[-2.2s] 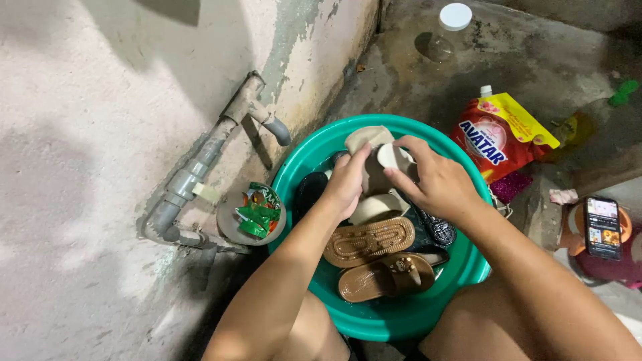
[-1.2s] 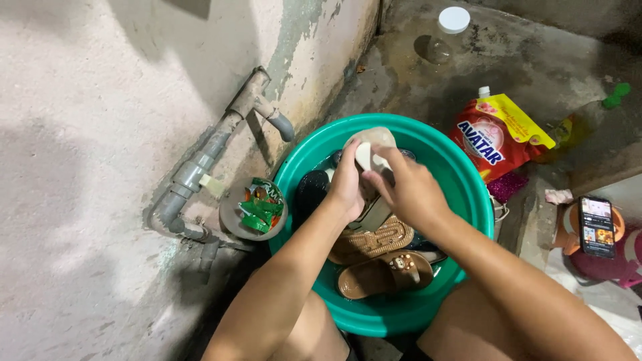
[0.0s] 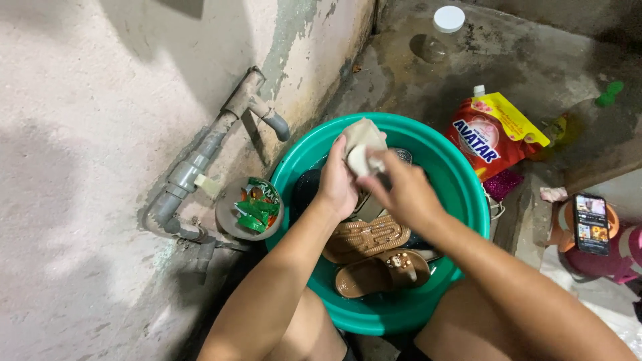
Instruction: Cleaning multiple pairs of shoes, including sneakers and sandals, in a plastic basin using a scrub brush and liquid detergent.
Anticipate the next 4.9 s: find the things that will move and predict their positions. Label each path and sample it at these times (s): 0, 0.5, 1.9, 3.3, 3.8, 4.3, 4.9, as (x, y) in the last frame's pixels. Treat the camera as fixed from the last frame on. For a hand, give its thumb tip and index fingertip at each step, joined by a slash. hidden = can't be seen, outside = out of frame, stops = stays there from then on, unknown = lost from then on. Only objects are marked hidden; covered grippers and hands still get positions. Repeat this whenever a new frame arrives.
tan and cream high-top sneaker: (364, 183) (364, 183) (389, 171) (371, 174) (368, 172) (369, 166) (368, 172)
white scrub brush with black bristles: (365, 162) (366, 161) (446, 139) (376, 156) (370, 172) (362, 180) (389, 148)
left hand: (344, 129)/(371, 132) (344, 131)/(371, 133) (389, 158)/(375, 185) (359, 143)/(372, 147) (358, 145)/(367, 152) (354, 138)/(362, 142) (355, 138)/(360, 144)
right hand: (361, 181)/(368, 157) (361, 178)/(370, 154) (418, 131)/(427, 149) (376, 172)/(379, 153) (364, 187)/(367, 165) (362, 194)/(362, 179) (388, 160)/(389, 136)

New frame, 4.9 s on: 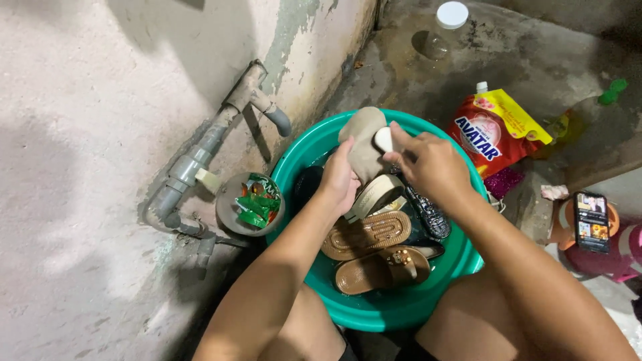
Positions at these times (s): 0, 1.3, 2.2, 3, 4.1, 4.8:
tan and cream high-top sneaker: (369, 168) (370, 171) (381, 180) (382, 185) (380, 182) (370, 175)
white scrub brush with black bristles: (391, 143) (391, 143) (399, 138) (396, 133) (395, 137) (372, 168)
left hand: (356, 134)/(360, 140) (361, 129)/(361, 140) (380, 149)/(388, 153) (380, 159)/(381, 149) (377, 155)/(380, 145) (355, 136)/(365, 137)
right hand: (390, 156)/(391, 132) (388, 156)/(391, 131) (396, 152)/(400, 133) (394, 146)/(401, 117) (389, 152)/(395, 120) (376, 179)/(369, 162)

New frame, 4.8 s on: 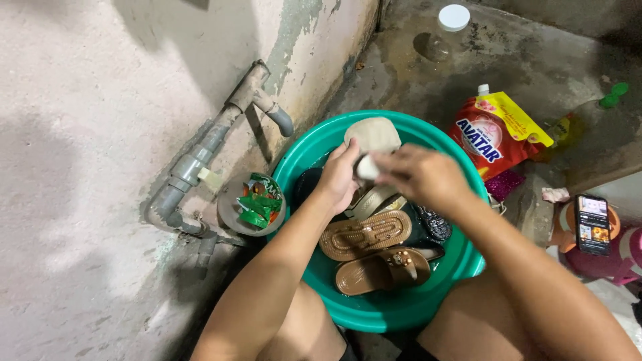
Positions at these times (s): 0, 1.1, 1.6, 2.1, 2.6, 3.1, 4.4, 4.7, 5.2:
white scrub brush with black bristles: (373, 168) (385, 156) (389, 140) (392, 146) (389, 144) (377, 160) (385, 141) stops
left hand: (357, 137)/(366, 138) (365, 139)/(376, 147) (364, 131)/(376, 140) (369, 137)/(377, 142) (366, 145)/(373, 150) (365, 146)/(376, 153) (359, 146)/(375, 151) (368, 140)/(371, 151) (364, 134)/(363, 146)
right hand: (378, 179)/(370, 163) (389, 168)/(386, 153) (391, 154)/(392, 134) (393, 159)/(395, 132) (388, 158)/(391, 134) (378, 175)/(379, 157) (384, 154)/(389, 133) stops

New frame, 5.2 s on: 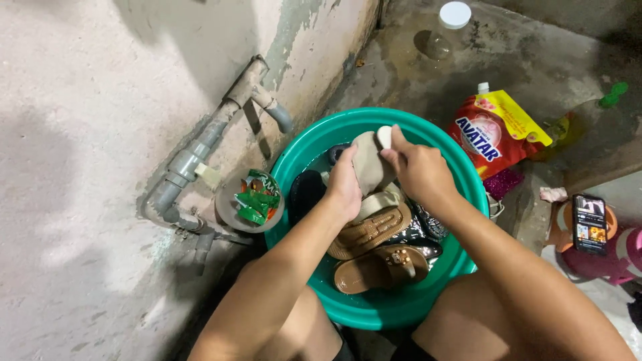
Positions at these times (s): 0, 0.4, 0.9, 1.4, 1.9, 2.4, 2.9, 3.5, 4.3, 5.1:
tan and cream high-top sneaker: (372, 178) (368, 182) (366, 178) (363, 184) (360, 183) (361, 179) (369, 199) (361, 195) (358, 181) (326, 209)
white scrub brush with black bristles: (387, 140) (378, 152) (376, 151) (365, 153) (373, 154) (388, 152) (437, 159) (501, 165) (475, 179) (426, 232)
left hand: (362, 132)/(361, 143) (360, 139)/(367, 147) (357, 139)/(369, 144) (349, 146)/(360, 144) (346, 143)/(360, 142) (347, 144)/(363, 141) (365, 160)/(363, 160) (346, 160)/(352, 161) (338, 143)/(343, 144) (343, 204)/(319, 174)
right hand: (387, 152)/(393, 131) (380, 165)/(383, 143) (382, 160)/(385, 141) (375, 168)/(376, 151) (387, 167)/(383, 134) (388, 180)/(395, 147) (441, 184)/(452, 173) (521, 155)/(524, 162) (493, 195)/(498, 191) (430, 228)/(440, 230)

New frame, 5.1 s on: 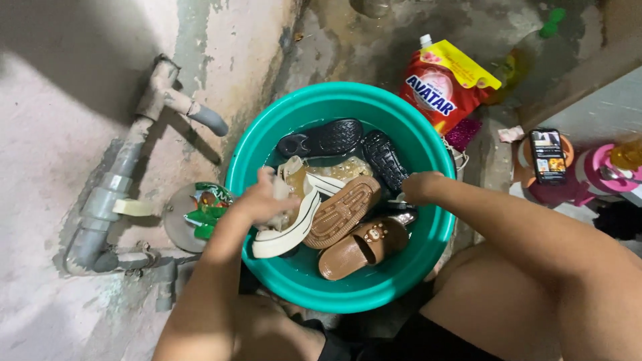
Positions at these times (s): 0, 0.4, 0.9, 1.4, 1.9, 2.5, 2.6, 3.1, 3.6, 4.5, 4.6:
tan and cream high-top sneaker: (288, 211) (288, 216) (291, 215) (308, 207) (319, 191) (316, 197) (314, 197) (324, 195) (427, 100) (451, 59) (463, 57)
white scrub brush with black bristles: (401, 200) (396, 197) (395, 204) (402, 194) (403, 183) (398, 193) (388, 210) stops
left hand: (303, 202)/(273, 173) (275, 223)/(292, 205) (293, 210)/(297, 200) (330, 183)/(337, 177) (357, 199)/(355, 173) (311, 186)/(310, 180) (303, 187)/(299, 187) (280, 179)/(277, 181) (389, 117)/(365, 129) (472, 111)/(388, 52) (483, 113)/(408, 39)
right hand: (403, 197)/(414, 197) (406, 194)/(410, 197) (410, 208)/(407, 201) (420, 186)/(417, 182) (404, 181)/(412, 177) (368, 183)/(373, 183) (339, 192)/(353, 184) (330, 184)/(335, 188) (430, 103)/(419, 114) (497, 54)/(435, 64) (514, 44)/(448, 58)

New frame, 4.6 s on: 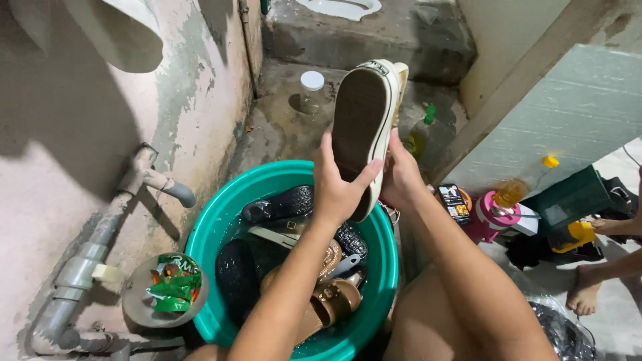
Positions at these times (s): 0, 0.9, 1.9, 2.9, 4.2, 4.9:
tan and cream high-top sneaker: (367, 132) (330, 130) (351, 127) (255, 244) (274, 266) (274, 266)
red and yellow Avatar detergent pouch: (368, 156) (368, 156) (368, 156) (368, 156) (343, 125) (308, 164)
left hand: (382, 160)/(333, 124) (336, 151)/(293, 125) (346, 150)/(313, 125) (256, 220)/(241, 247) (288, 158)/(268, 135) (276, 154)/(280, 150)
right hand: (393, 125)/(360, 134) (340, 156)/(348, 134) (358, 142)/(363, 127) (381, 176)/(395, 173) (387, 81)/(386, 91) (312, 202)/(310, 181)

